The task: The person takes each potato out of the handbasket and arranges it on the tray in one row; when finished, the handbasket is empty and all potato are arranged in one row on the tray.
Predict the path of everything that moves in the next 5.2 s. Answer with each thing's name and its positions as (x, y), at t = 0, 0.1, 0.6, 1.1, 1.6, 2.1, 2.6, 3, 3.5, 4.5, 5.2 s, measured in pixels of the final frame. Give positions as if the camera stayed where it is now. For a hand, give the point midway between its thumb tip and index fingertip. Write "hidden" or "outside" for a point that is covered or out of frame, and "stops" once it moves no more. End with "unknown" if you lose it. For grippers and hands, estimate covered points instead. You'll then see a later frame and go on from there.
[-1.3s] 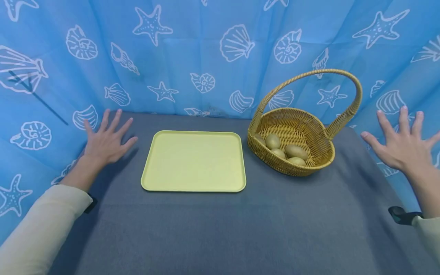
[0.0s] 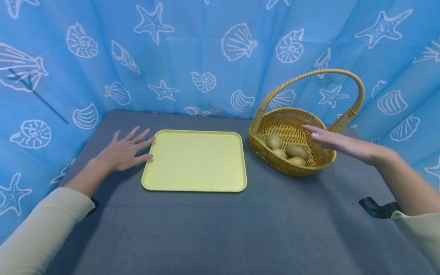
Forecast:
large oval brown potato: (297, 152) (297, 152) (297, 152) (297, 152) (297, 152) (294, 151) (293, 145) (278, 148) (222, 163) (163, 180) (155, 179)
right hand: (311, 128) (311, 131) (304, 140) (301, 143) (300, 147) (295, 147) (295, 142) (280, 146) (222, 164) (163, 180) (156, 174)

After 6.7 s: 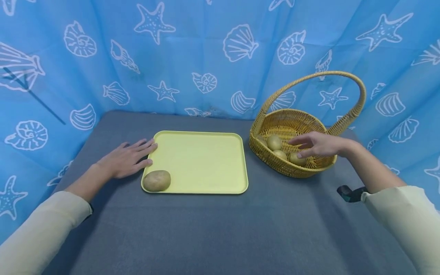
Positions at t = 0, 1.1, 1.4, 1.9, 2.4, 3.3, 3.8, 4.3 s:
small round potato: (298, 159) (296, 157) (295, 158) (300, 153) (277, 157) (198, 182) (183, 180) (180, 182)
right hand: (296, 149) (297, 155) (296, 155) (301, 150) (278, 155) (200, 182) (185, 181) (185, 181)

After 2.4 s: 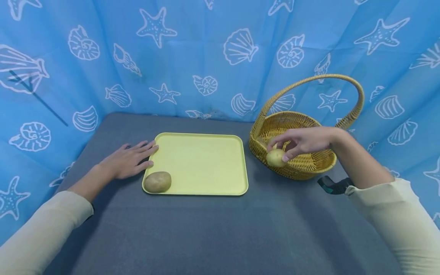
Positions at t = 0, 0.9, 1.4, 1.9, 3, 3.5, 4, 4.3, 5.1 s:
small round potato: (276, 158) (198, 183) (184, 182) (181, 183) stops
right hand: (278, 156) (200, 183) (186, 181) (186, 182) (256, 147) (281, 143) (289, 151) (287, 153) (289, 156)

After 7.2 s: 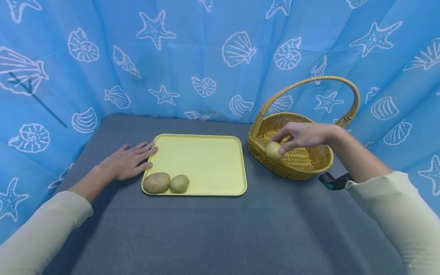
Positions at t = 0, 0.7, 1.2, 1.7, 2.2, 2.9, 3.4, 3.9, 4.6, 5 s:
small round potato: (274, 150) (227, 169) (206, 182) (197, 185) (200, 183) stops
right hand: (276, 152) (230, 169) (209, 180) (200, 183) (211, 175) (267, 145) (278, 139) (279, 138) (277, 146) (276, 145)

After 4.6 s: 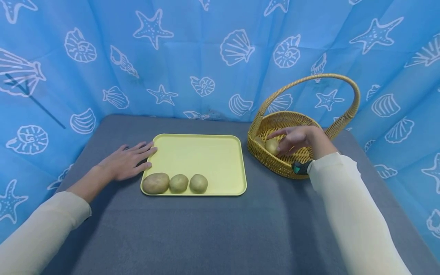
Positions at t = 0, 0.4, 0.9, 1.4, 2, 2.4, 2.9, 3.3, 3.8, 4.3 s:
medium oval potato: (272, 146) (273, 147) (277, 145) (279, 143) (253, 156) (235, 173) (222, 183) (214, 183) stops
right hand: (277, 145) (276, 144) (281, 141) (281, 139) (254, 152) (236, 170) (224, 180) (219, 179) (222, 178) (229, 167)

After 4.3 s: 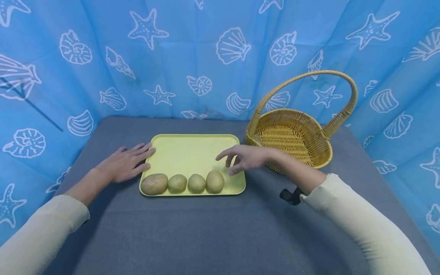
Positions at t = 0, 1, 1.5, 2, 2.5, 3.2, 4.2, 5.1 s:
small oval potato: (257, 141) (257, 141) (257, 141) (257, 141) (258, 140) (259, 139) (270, 143) (247, 161)
right hand: (227, 167) (264, 137) (262, 134) (258, 135) (260, 138) (262, 137) (272, 141) (249, 160)

